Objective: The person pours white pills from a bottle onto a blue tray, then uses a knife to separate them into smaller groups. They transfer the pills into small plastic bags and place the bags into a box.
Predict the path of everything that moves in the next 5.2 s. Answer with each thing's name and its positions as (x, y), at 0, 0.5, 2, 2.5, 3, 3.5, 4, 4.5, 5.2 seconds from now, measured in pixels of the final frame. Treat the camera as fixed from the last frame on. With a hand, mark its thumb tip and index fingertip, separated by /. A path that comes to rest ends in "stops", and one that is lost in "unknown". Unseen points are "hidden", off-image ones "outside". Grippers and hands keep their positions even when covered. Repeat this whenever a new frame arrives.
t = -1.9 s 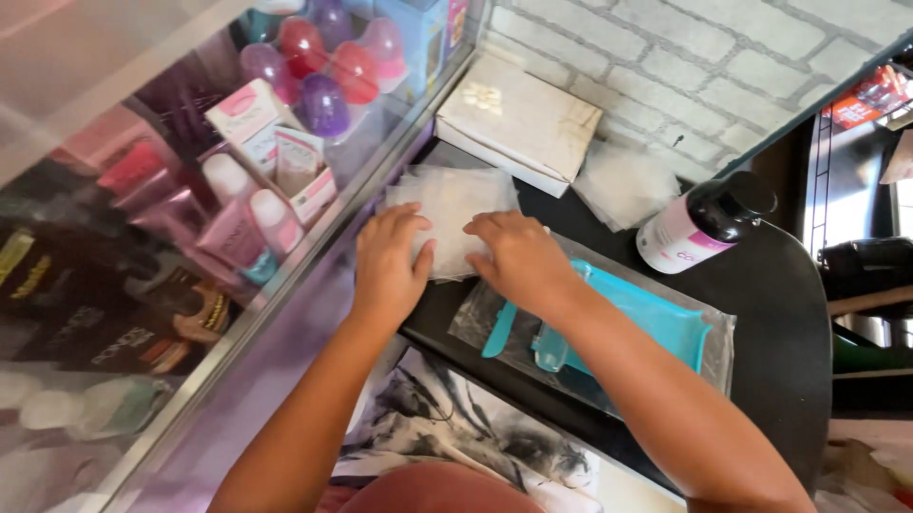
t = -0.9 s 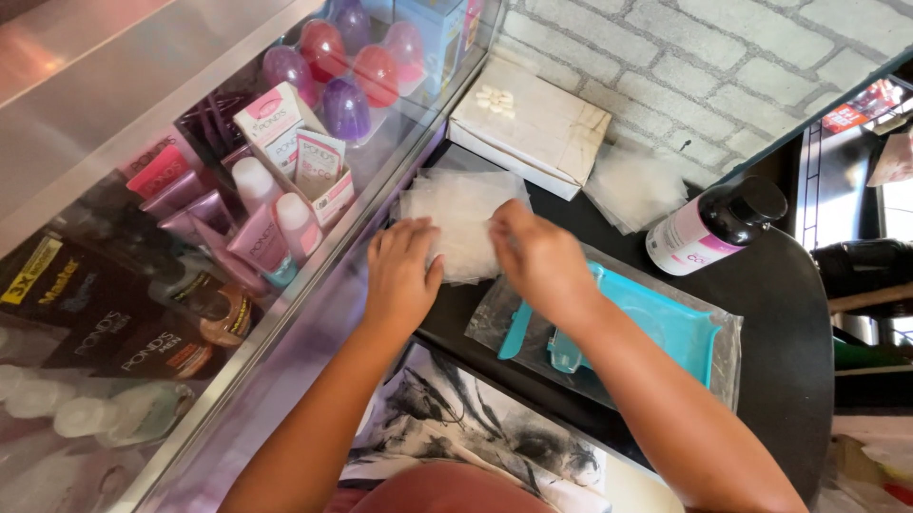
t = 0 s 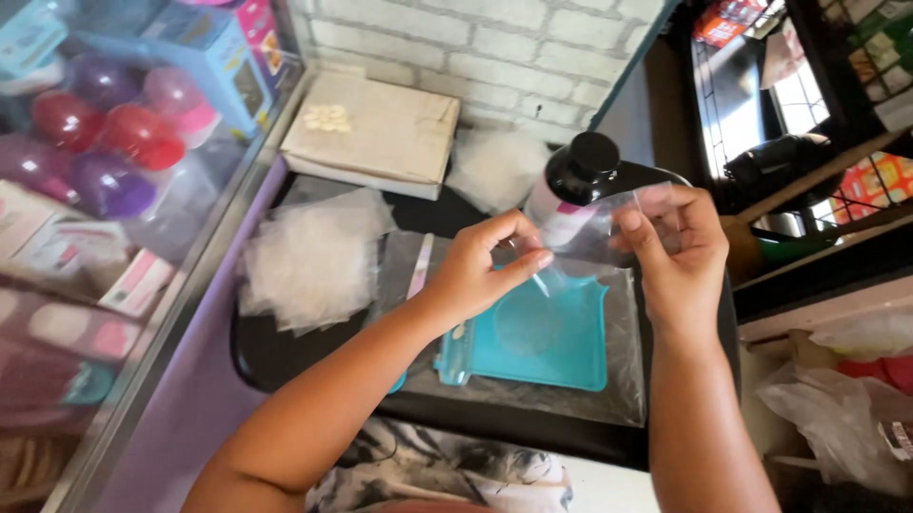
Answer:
small clear plastic bag: (599, 235) (614, 200) (545, 315) (495, 289) (504, 279) (524, 280) (534, 276) (548, 238) (561, 236)
left hand: (547, 259)/(535, 248) (568, 266)/(558, 255) (535, 237)/(534, 240) (538, 232)/(529, 234) (536, 235)/(538, 239) (534, 230)/(535, 241) (544, 264)/(551, 223) (531, 243)/(531, 220) (545, 285)/(559, 206)
right hand: (630, 215)/(648, 202) (584, 243)/(571, 215) (561, 280)/(566, 256) (531, 265)/(549, 249) (541, 267)/(550, 240) (546, 257)/(552, 247) (565, 255)/(569, 246) (565, 258)/(574, 249) (563, 283)/(569, 278)

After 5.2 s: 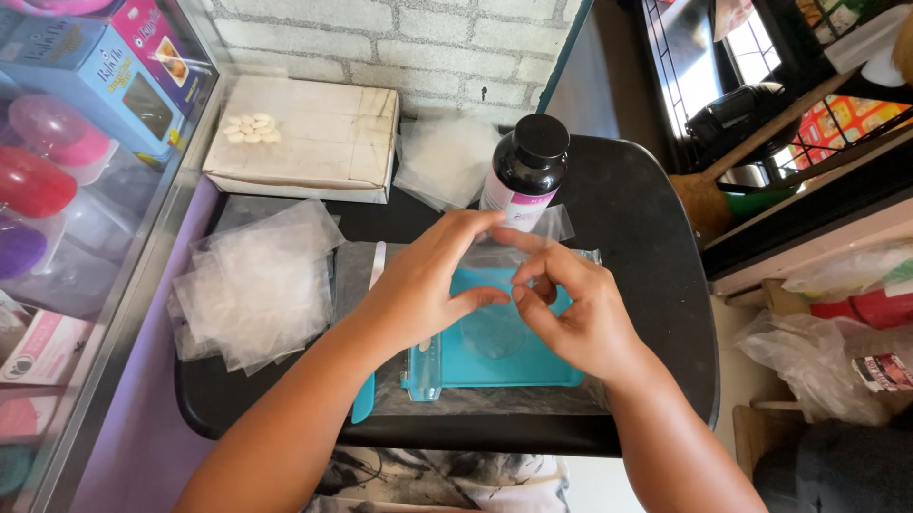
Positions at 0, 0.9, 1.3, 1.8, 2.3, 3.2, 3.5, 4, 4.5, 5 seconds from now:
small clear plastic bag: (511, 245) (470, 293) (443, 381) (415, 415) (396, 429) (426, 443) (423, 446) (416, 447) (433, 461) (479, 354)
blue pill counting tray: (489, 333) (489, 333) (499, 352) (482, 324) (490, 313) (505, 325) (502, 327) (505, 307) (498, 324) (519, 333)
left hand: (501, 299)/(501, 214) (488, 317)/(469, 249) (466, 391)/(426, 316) (433, 421)/(393, 356) (403, 437)/(375, 370) (430, 425)/(415, 363) (431, 423)/(412, 359) (422, 442)/(406, 371) (444, 465)/(433, 372) (487, 338)/(492, 271)
right hand: (521, 294)/(525, 289) (564, 269)/(561, 261) (478, 315)/(465, 292) (488, 288)/(452, 270) (507, 266)/(470, 246) (537, 273)/(499, 247) (544, 282)/(497, 251) (544, 257)/(510, 233) (510, 275)/(475, 255) (517, 262)/(485, 240)

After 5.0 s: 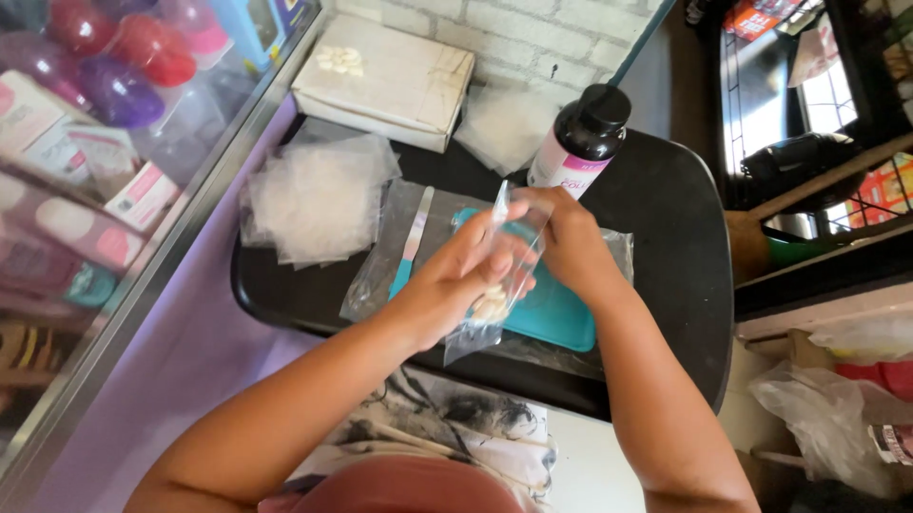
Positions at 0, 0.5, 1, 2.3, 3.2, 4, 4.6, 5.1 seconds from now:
small clear plastic bag: (494, 274) (550, 178) (568, 171) (544, 211) (564, 156) (347, 60) (358, 63) (356, 64)
left hand: (505, 254)/(520, 212) (557, 143)/(578, 120) (556, 199)/(557, 173) (542, 180)/(551, 185) (531, 184)/(534, 174) (351, 83)/(303, 47) (366, 98)/(322, 74) (364, 100)/(327, 78)
right hand: (542, 220)/(518, 194) (591, 216)/(548, 190) (562, 202)/(559, 187) (586, 195)/(579, 184) (555, 196)/(568, 166) (369, 52)/(367, 43) (382, 34)/(406, 25) (379, 29)/(392, 40)

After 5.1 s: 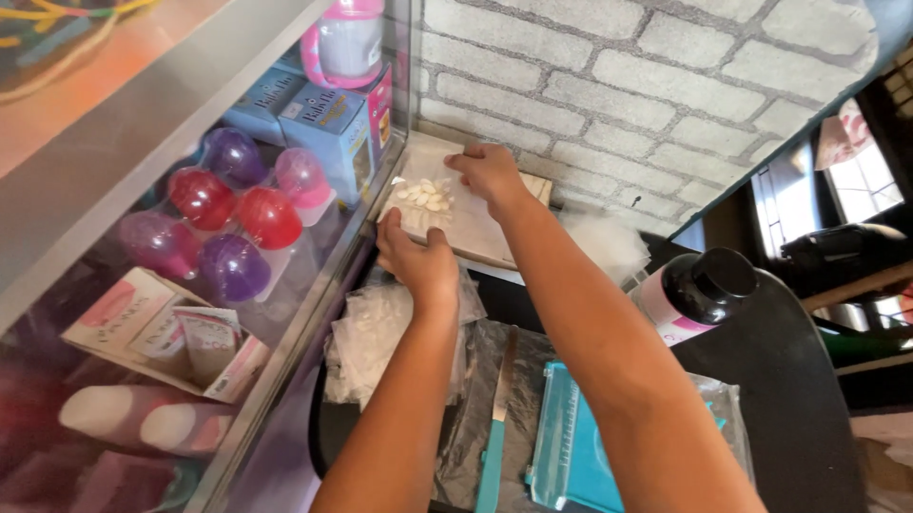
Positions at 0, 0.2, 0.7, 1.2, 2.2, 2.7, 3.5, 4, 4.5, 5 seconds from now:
small clear plastic bag: (424, 195) (428, 192) (437, 188) (456, 195) (444, 151) (443, 163) (439, 156) (435, 155) (434, 156) (445, 181)
left hand: (433, 232)/(394, 211) (434, 232)/(400, 209) (452, 222)/(406, 183) (473, 229)/(438, 195) (428, 180)/(429, 156) (435, 186)/(423, 159) (420, 186)/(419, 142) (413, 190)/(416, 145) (411, 182)/(405, 137) (422, 187)/(422, 176)
right hand: (446, 160)/(458, 168) (446, 162)/(456, 168) (457, 139)/(449, 150) (459, 163)/(459, 161) (462, 124)/(468, 109) (467, 182)/(482, 170) (471, 130)/(470, 123) (463, 126)/(463, 120) (448, 156)/(474, 158) (482, 157)/(473, 156)

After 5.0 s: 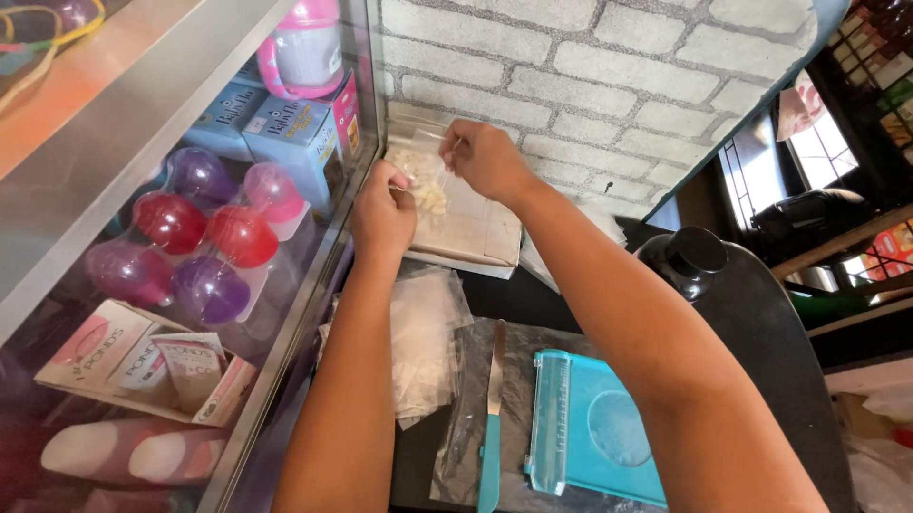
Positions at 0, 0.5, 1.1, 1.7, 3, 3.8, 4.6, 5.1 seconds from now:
small clear plastic bag: (422, 185) (411, 160) (411, 156) (416, 174) stops
dark pill bottle with pink and white label: (678, 265) (678, 265) (678, 265) (678, 265) (676, 307) (673, 334) (663, 340) (668, 341)
black bottle cap: (696, 252) (696, 252) (696, 252) (696, 252) (719, 282) (724, 331) (753, 371) (744, 369)
left hand: (399, 193)/(398, 181) (402, 203)/(398, 172) (399, 199)/(400, 173) (418, 178)/(418, 142) (665, 347)/(653, 270) (676, 370)/(679, 290) (666, 373)/(695, 300) (671, 374)/(702, 301)
right hand: (458, 158)/(449, 157) (433, 130)/(425, 123) (436, 155)/(439, 126) (458, 158)/(466, 125) (679, 311)/(744, 256) (678, 339)/(747, 302) (711, 399)/(738, 333) (712, 392)/(733, 332)

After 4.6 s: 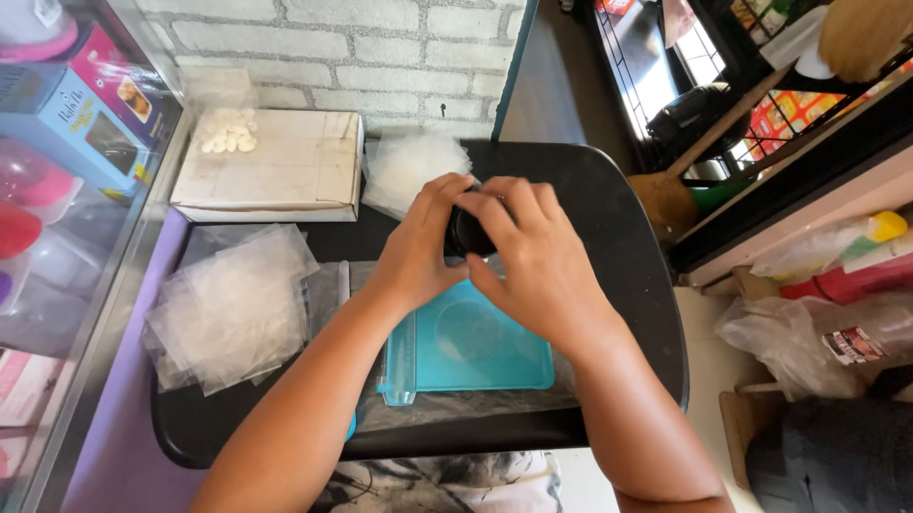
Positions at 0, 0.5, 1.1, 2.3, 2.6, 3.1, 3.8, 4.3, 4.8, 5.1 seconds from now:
dark pill bottle with pink and white label: (465, 228) (467, 228) (469, 213) (489, 209) (491, 207) (482, 212) (482, 211) (483, 210) (488, 215) (477, 211)
black bottle cap: (479, 225) (480, 227) (524, 237) hidden hidden hidden hidden hidden hidden hidden
left hand: (471, 258)/(467, 179) (474, 258)/(470, 179) (467, 258)/(482, 191) (461, 267)/(496, 221) (469, 224)/(475, 188) (478, 236)/(464, 175) (477, 240)/(461, 174) (471, 230)/(469, 186) (464, 269)/(481, 180) (479, 260)/(460, 166)
right hand: (469, 264)/(464, 194) (476, 258)/(469, 196) (511, 265)/(528, 237) (517, 213)/(520, 181) (509, 223)/(525, 174) (482, 254)/(521, 176) (479, 261)/(519, 178) (486, 253)/(520, 180) (524, 215)/(524, 187) (542, 208)/(504, 192)

